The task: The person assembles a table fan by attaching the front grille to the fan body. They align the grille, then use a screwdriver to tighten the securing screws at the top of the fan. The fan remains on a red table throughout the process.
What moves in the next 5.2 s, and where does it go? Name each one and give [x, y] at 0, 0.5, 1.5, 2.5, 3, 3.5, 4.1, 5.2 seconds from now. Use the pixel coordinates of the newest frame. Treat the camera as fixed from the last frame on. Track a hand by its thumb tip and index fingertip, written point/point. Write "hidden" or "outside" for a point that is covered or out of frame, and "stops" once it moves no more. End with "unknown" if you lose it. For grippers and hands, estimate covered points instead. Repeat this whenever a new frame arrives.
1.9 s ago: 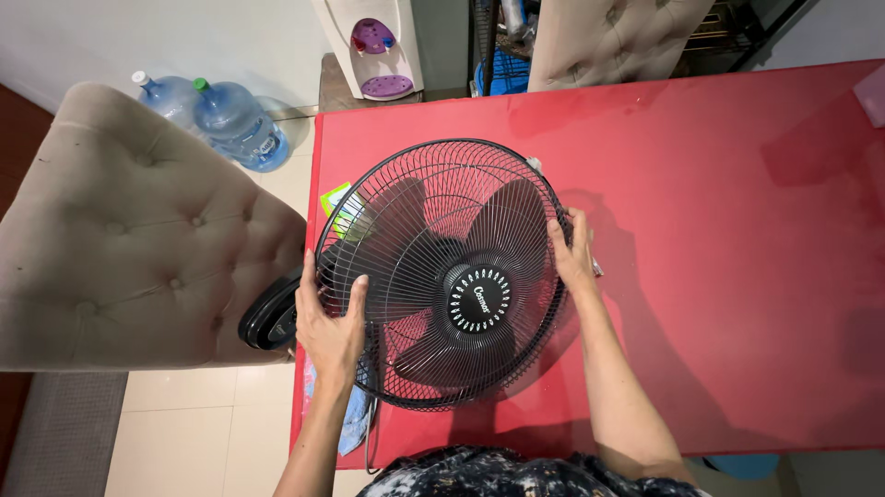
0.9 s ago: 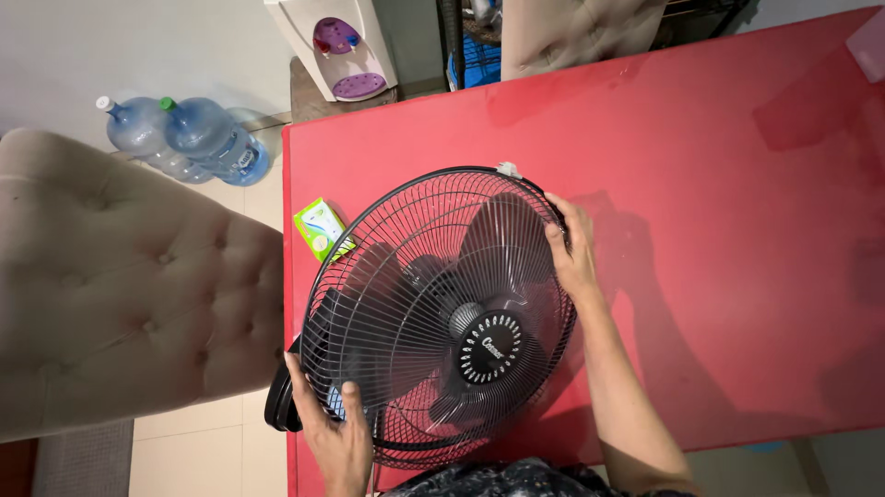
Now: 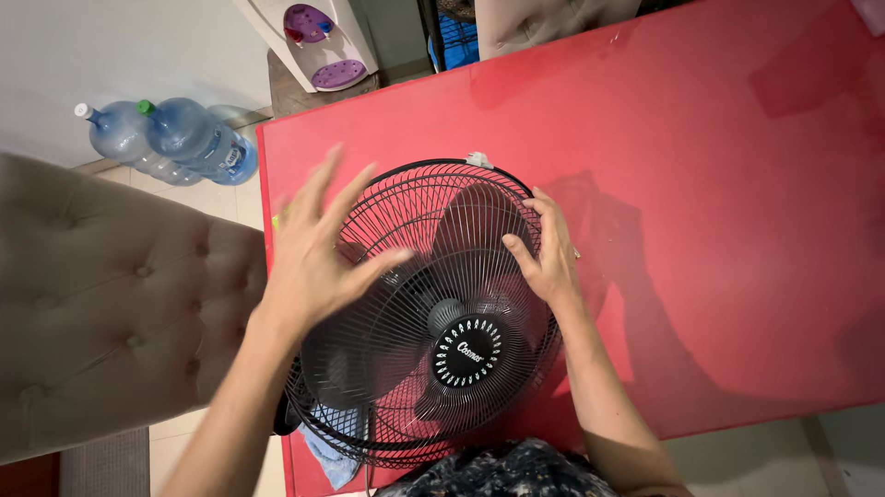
black table fan with wire grille: [426, 315] [418, 285] [453, 227] [453, 218] [450, 224] [447, 227] stops
clear-handled screwdriver: [575, 253] [575, 253] [531, 173] [523, 166] [526, 170] [524, 170] [532, 171] [531, 157]
left hand: [405, 263]/[365, 174] [470, 171]/[467, 157] [480, 167]/[479, 166] [487, 167]/[487, 165] [486, 169]/[488, 167] [481, 168]/[482, 168] stops
right hand: [505, 235]/[529, 202] [525, 224]/[538, 193] [535, 184]/[525, 174] [527, 178]/[520, 165] [528, 177]/[521, 178] [518, 183]/[523, 166] [539, 184]/[516, 176] [543, 168]/[536, 153]

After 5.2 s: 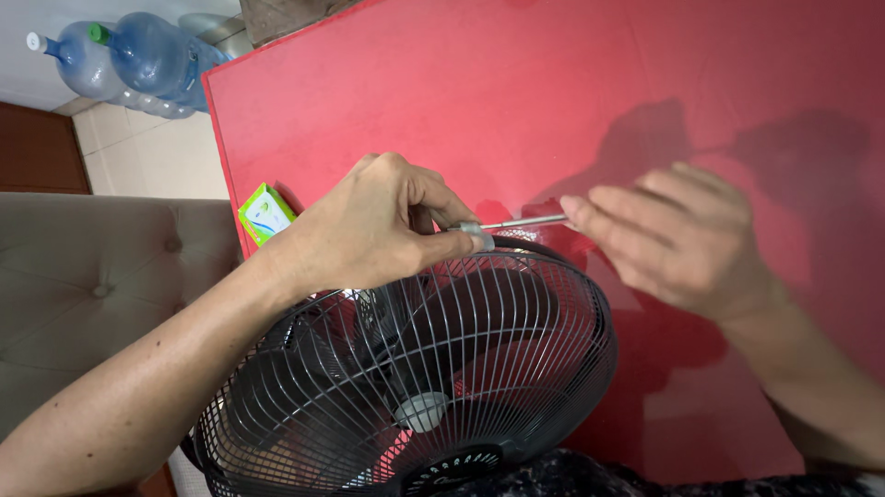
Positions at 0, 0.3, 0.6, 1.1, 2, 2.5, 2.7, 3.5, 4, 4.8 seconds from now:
black table fan with wire grille: [407, 370] [410, 369] [428, 357] [435, 350] [462, 321] [509, 300] [510, 299] [516, 286] [516, 287] [508, 292]
clear-handled screwdriver: [560, 218] [564, 216] [560, 228] [560, 242] [568, 233] [569, 233] [561, 253] [562, 250] [568, 249] [557, 257]
left hand: [471, 248]/[472, 233] [474, 253]/[472, 238] [467, 256]/[474, 240] [478, 254]/[486, 238] [483, 249]/[498, 233] [487, 253]/[501, 232] [484, 257]/[496, 231] [494, 255]/[503, 229] stops
right hand: [583, 221]/[571, 203] [574, 224]/[576, 204] [569, 244]/[568, 217] [572, 258]/[567, 250] [581, 258]/[570, 214] [593, 270]/[579, 219] [585, 267]/[577, 239] [584, 262]/[576, 241] [591, 257]/[585, 234] [609, 278]/[578, 242]

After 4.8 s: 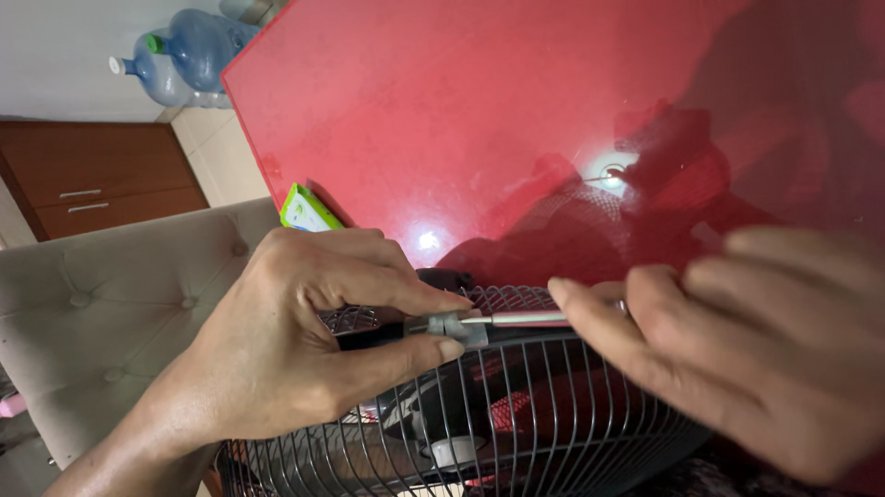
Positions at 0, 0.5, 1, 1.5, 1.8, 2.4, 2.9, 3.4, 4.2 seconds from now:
black table fan with wire grille: [463, 417] [461, 421] [442, 434] [420, 457] [413, 474] [403, 489] [402, 496] stops
clear-handled screwdriver: [559, 319] [588, 309] [580, 300] [571, 304] [568, 288] [557, 305] [552, 298] [518, 303] [656, 175]
left hand: [444, 356]/[458, 318] [444, 357]/[455, 319] [440, 354]/[450, 324] [432, 355]/[451, 322] [428, 354]/[446, 326] [428, 361]/[443, 326] [429, 364]/[441, 321] [421, 349]/[437, 301] [391, 339]/[426, 265]
right hand: [645, 341]/[583, 306] [609, 345]/[591, 314] [616, 335]/[608, 272] [594, 342]/[592, 275] [588, 307]/[610, 277] [569, 309]/[595, 304] [562, 298]/[566, 276] [560, 295]/[529, 278] [649, 181]/[656, 172]

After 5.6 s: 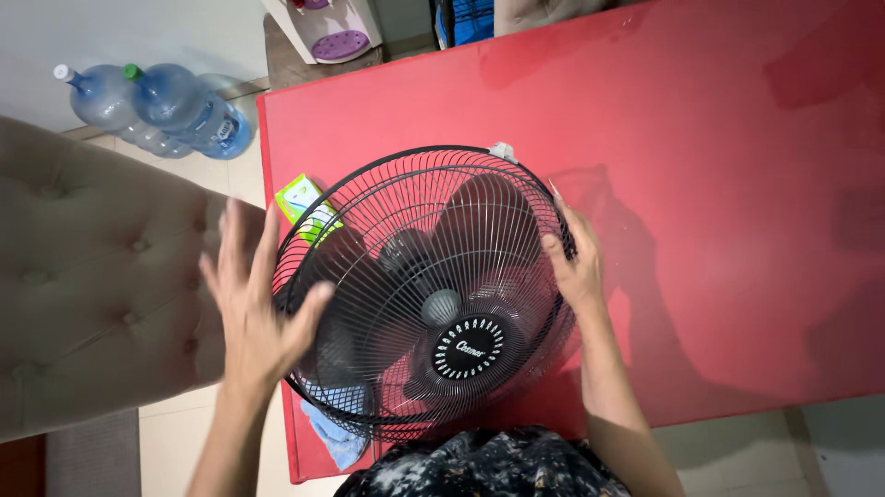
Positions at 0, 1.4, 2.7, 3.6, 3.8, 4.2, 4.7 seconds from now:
black table fan with wire grille: [423, 295] [424, 295] [423, 261] [422, 272] [423, 252] [419, 258] [423, 246]
left hand: [339, 286]/[273, 209] [335, 310]/[284, 263] [330, 339]/[307, 229] [445, 236]/[423, 159] [445, 234]/[426, 181] [452, 225]/[436, 171] [457, 217]/[479, 154]
right hand: [544, 236]/[560, 200] [544, 225]/[559, 202] [541, 222]/[553, 196] [544, 222]/[563, 217] stops

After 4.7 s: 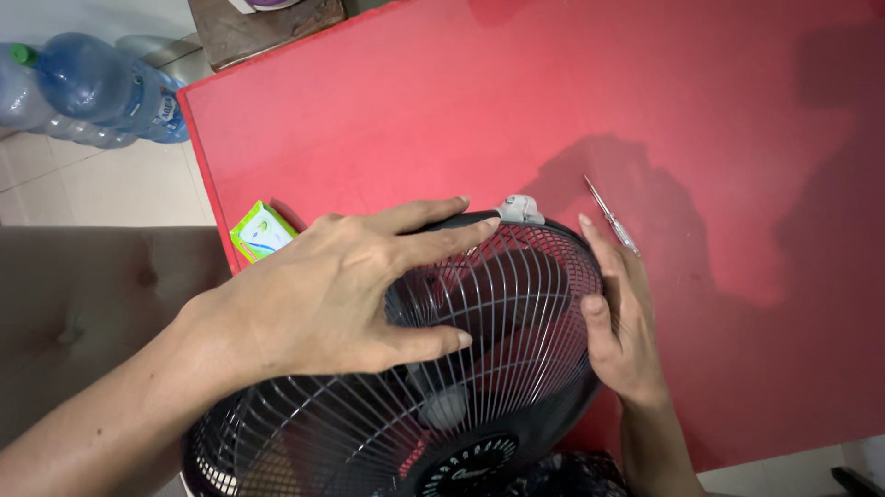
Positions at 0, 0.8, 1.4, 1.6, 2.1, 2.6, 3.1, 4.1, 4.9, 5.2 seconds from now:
black table fan with wire grille: [405, 369] [410, 348] [408, 343] [406, 346] [403, 350] [400, 351] [382, 363] [429, 323] [477, 306] [499, 293]
left hand: [454, 346]/[479, 219] [416, 375]/[478, 213] [424, 359]/[503, 241] [416, 355]/[493, 249] [408, 360]/[475, 258] [421, 353]/[485, 244] [417, 352]/[480, 252] [418, 320]/[485, 235] [422, 317]/[506, 230] [427, 312]/[501, 231]
right hand: [587, 293]/[591, 222] [571, 341]/[574, 235] [531, 228]/[510, 190] [527, 228]/[514, 193] [527, 234]/[516, 202] [525, 228]/[516, 196] [522, 222]/[516, 202] [557, 227]/[550, 197] [549, 229]/[539, 210] [585, 232]/[567, 200]

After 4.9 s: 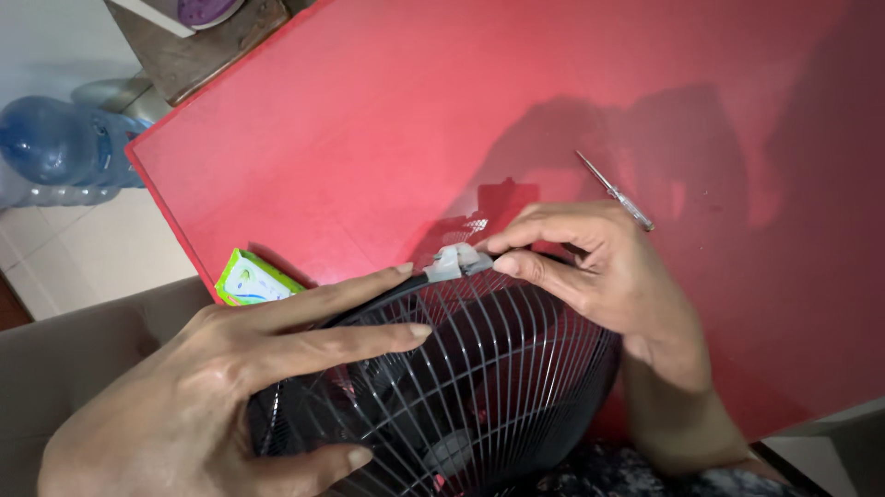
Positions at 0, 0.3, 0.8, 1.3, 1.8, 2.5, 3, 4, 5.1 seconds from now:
black table fan with wire grille: [422, 407] [442, 391] [457, 383] [460, 372] [455, 375] [425, 406] [409, 423] [395, 429] [374, 453]
left hand: [349, 454]/[420, 337] [358, 440]/[424, 325] [347, 439]/[410, 333] [338, 453]/[393, 344] [370, 437]/[402, 275] [356, 445]/[398, 276] [378, 306]/[373, 286] [325, 355]/[327, 341] [259, 418]/[306, 362]
right hand: [505, 265]/[490, 245] [544, 270]/[515, 236] [524, 256]/[502, 239] [531, 269]/[517, 251] [538, 268]/[518, 233] [528, 408]/[504, 262] [527, 408]/[508, 261] [528, 411]/[505, 264] [522, 407]/[507, 242]

